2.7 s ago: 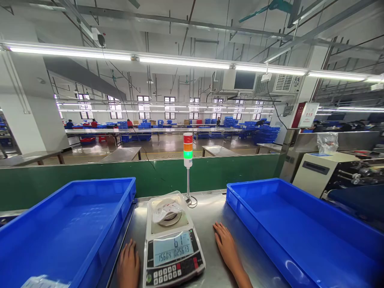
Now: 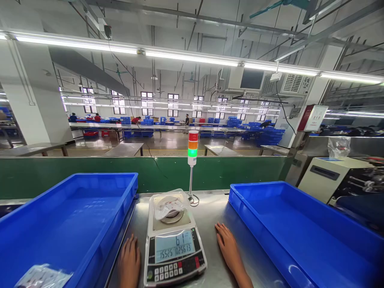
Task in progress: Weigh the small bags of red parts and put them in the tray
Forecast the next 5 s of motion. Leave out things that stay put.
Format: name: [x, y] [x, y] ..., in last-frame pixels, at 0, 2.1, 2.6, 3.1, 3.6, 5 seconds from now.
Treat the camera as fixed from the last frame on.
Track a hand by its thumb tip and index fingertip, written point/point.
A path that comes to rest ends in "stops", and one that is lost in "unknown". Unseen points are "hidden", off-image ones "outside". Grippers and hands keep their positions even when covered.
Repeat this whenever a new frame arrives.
small clear bag of red parts: [169, 207] [169, 207] [169, 207] [169, 207] [175, 205] outside
small clear bag of red parts: hidden [319, 240] [308, 229] [302, 233] [257, 207] [171, 207]
right hand: [217, 234]/[214, 226] [219, 235]/[212, 226] [307, 221]/[306, 214] [309, 241]/[303, 237] [266, 217]/[260, 206] [220, 240]/[216, 229]

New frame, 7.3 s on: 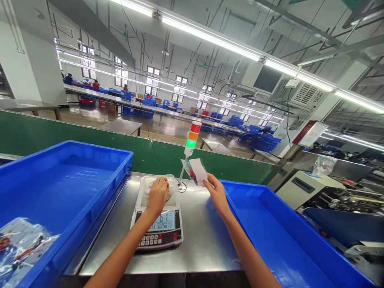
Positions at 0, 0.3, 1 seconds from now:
small clear bag of red parts: [161, 186] [128, 159] [46, 208]
small clear bag of red parts: [195, 170] [166, 182] [160, 189]
left hand: [166, 184]/[169, 187] [117, 149]/[117, 149] [131, 200]/[134, 194]
right hand: [203, 180]/[199, 174] [180, 182]/[173, 178] [200, 210]/[197, 202]

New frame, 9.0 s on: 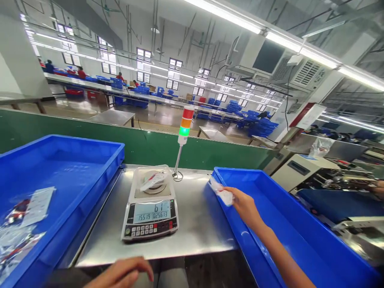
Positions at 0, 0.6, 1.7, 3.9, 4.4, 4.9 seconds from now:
small clear bag of red parts: [154, 181] [150, 182] outside hidden hidden hidden
small clear bag of red parts: [221, 192] [201, 208] [150, 181] hidden hidden hidden
small clear bag of red parts: hidden hidden [197, 207] [152, 181] [151, 181] [105, 152]
small clear bag of red parts: hidden hidden hidden [258, 210] [241, 186] [152, 182]
right hand: [231, 198]/[223, 190] [214, 207]/[209, 204] [194, 212]/[194, 200] [256, 215]/[255, 213] [248, 195]/[248, 193] [168, 182]/[157, 179]

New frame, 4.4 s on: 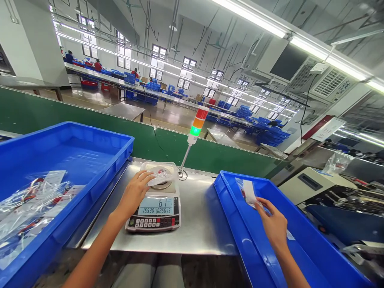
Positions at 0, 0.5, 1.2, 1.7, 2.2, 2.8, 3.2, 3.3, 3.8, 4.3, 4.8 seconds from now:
small clear bag of red parts: [158, 175] [118, 142] [62, 189] [62, 189] [62, 189] [62, 189] [62, 189] [62, 189] [62, 189] hidden hidden
small clear bag of red parts: [248, 192] [160, 177] [162, 176] [163, 175] [160, 150] [35, 187] [35, 187] [35, 187] [35, 187] hidden hidden
small clear bag of red parts: [289, 234] [289, 234] [289, 234] [255, 209] [194, 166] [160, 177] stops
left hand: [149, 184]/[157, 180] [101, 135]/[99, 136] [129, 211]/[131, 209] [162, 184]/[164, 183] [148, 151]/[148, 151] [104, 166]/[107, 163] [132, 181]/[133, 177] stops
right hand: [255, 202]/[254, 199] [174, 178]/[164, 174] [261, 210]/[269, 209] [261, 217]/[257, 216] [206, 172]/[200, 172] [191, 178]/[188, 175] [198, 194]/[200, 189] [198, 194]/[200, 189] [200, 190]/[200, 186] [270, 208]/[283, 207] [271, 221]/[286, 216]

